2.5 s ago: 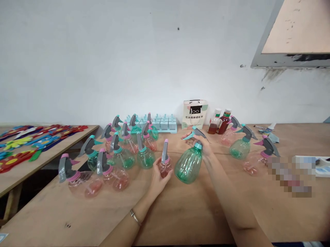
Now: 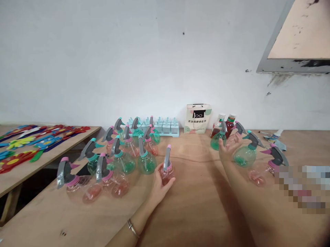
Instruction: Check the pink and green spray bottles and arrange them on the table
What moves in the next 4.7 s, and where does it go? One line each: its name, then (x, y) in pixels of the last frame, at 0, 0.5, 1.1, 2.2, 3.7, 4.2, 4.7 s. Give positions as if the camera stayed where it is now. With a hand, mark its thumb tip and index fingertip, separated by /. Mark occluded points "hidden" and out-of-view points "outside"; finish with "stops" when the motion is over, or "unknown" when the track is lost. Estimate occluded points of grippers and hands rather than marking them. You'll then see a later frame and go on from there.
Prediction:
pink spray bottle: (167, 170) (176, 173) (192, 167) (189, 167) (202, 158) hidden hidden
green spray bottle with teal trigger: (146, 161) (146, 161) (146, 158) (160, 164) stops
left hand: (173, 177)/(163, 164) (184, 187)/(171, 166) (153, 160)/(132, 148) (165, 169)/(156, 157) stops
right hand: (219, 138)/(233, 132) (174, 181)/(174, 150) (190, 145)/(184, 140) (198, 133)/(190, 139) (196, 137)/(195, 141) unknown

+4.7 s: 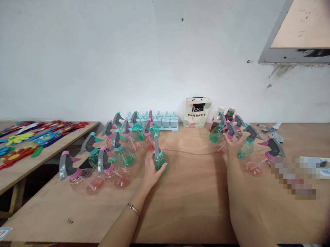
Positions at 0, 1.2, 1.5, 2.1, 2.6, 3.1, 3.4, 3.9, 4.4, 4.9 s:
green spray bottle with teal trigger: (160, 157) (184, 167) (188, 166) (189, 165) (189, 165) (189, 163) (188, 161) (234, 158) (237, 158) (238, 157)
pink spray bottle: (149, 138) (150, 138) (162, 154) (163, 156) (163, 157) (163, 156) (163, 157) (164, 156) (165, 157) (168, 157)
left hand: (164, 162)/(155, 151) (156, 140)/(146, 132) (167, 158)/(158, 153) (169, 160)/(161, 150) (169, 160)/(162, 150) (169, 160)/(162, 151) (169, 160)/(162, 151) (170, 161)/(162, 152) (170, 161)/(162, 152) (173, 164)/(164, 151)

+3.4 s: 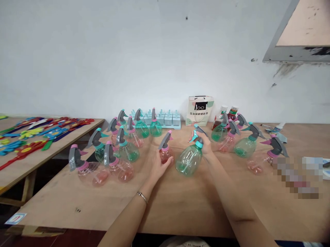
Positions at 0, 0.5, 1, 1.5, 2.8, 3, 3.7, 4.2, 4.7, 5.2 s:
green spray bottle with teal trigger: (190, 156) (236, 156) (238, 155) stops
pink spray bottle: (166, 152) (166, 152) (167, 153) (170, 153) (186, 159) (188, 158) (185, 156) (185, 155) (185, 153) (193, 143)
green spray bottle with pink trigger: (156, 126) (156, 126) (156, 126) (156, 126) (158, 127) (164, 144) (161, 152) stops
left hand: (171, 156)/(164, 147) (171, 157)/(164, 148) (172, 158)/(164, 148) (175, 160)/(166, 148) (162, 126)/(157, 124) (168, 141)/(163, 140) (165, 151)/(160, 146) stops
right hand: (196, 130)/(193, 135) (239, 139)/(239, 142) (243, 138)/(245, 139) (207, 157)/(214, 146) (188, 140)/(182, 131) (187, 134)/(184, 132) (189, 131)/(188, 133) (188, 128)/(184, 134) (188, 127)/(185, 131) (191, 128)/(192, 128)

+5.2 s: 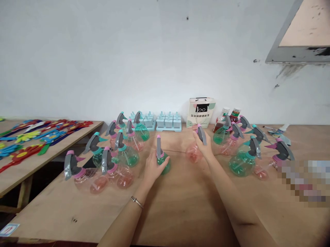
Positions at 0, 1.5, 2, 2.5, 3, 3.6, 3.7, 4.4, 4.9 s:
pink spray bottle: (195, 148) (207, 131) stops
green spray bottle with pink trigger: (163, 161) (163, 160) (172, 159) (182, 162) (188, 160) (187, 157) (186, 157) (183, 156) (184, 155)
pink spray bottle: (119, 174) (119, 174) (119, 174) (119, 174) (139, 172) (159, 155) stops
left hand: (166, 157)/(162, 151) (166, 157)/(162, 155) (175, 164)/(171, 153) unknown
right hand: (193, 132)/(193, 132) (202, 134)/(214, 133) (165, 159)/(169, 138) (178, 145)/(175, 141) (186, 138)/(183, 135) (187, 132)/(185, 134) stops

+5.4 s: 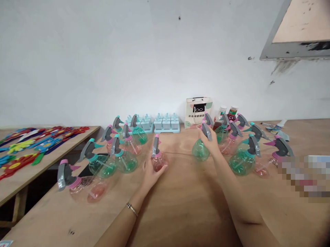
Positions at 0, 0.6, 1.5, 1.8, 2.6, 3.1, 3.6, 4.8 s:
green spray bottle with pink trigger: (202, 146) (211, 144) (211, 148) stops
pink spray bottle: (157, 158) (158, 159) (165, 162) (171, 164) (184, 159) (181, 162) (184, 164) (192, 167)
green spray bottle with teal trigger: (125, 160) (125, 160) (125, 160) (125, 160) (142, 161) (148, 161) stops
left hand: (164, 164)/(154, 152) (164, 164)/(155, 153) (171, 170)/(163, 155) (178, 175)/(167, 159) (148, 157)/(142, 153) (151, 159)/(145, 150) stops
right hand: (198, 129)/(198, 129) (211, 128)/(213, 126) (164, 157)/(172, 136) (163, 169)/(165, 141) (185, 140)/(183, 138) (189, 132)/(186, 137) (186, 134)/(181, 142) (191, 144)/(189, 146)

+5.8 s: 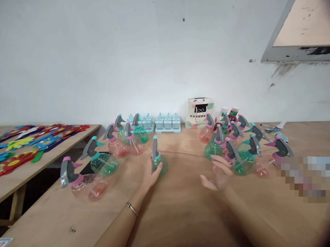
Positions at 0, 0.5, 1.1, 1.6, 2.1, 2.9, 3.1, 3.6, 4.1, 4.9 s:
green spray bottle with teal trigger: (158, 161) (178, 167) (183, 165) (185, 164) (183, 162) (182, 159) (182, 158) (181, 160) (175, 163) (183, 141)
pink spray bottle: (134, 143) (134, 143) (142, 146) (155, 156) stops
left hand: (161, 162)/(158, 154) (171, 170)/(164, 154) (149, 147)/(139, 144) (160, 159)/(154, 155) (160, 160)/(153, 153) (159, 165)/(139, 156) (161, 170)/(158, 160) (168, 168)/(169, 159) (176, 177)/(167, 163) (166, 176)/(161, 161)
right hand: (193, 170)/(202, 154) (172, 150)/(171, 144) (184, 135)/(182, 139) (186, 134)/(182, 136) (188, 133)/(184, 135) (189, 132)/(188, 133) (190, 133)/(187, 133) (188, 140)/(188, 134) (182, 143)/(183, 138) (188, 132)/(189, 131)

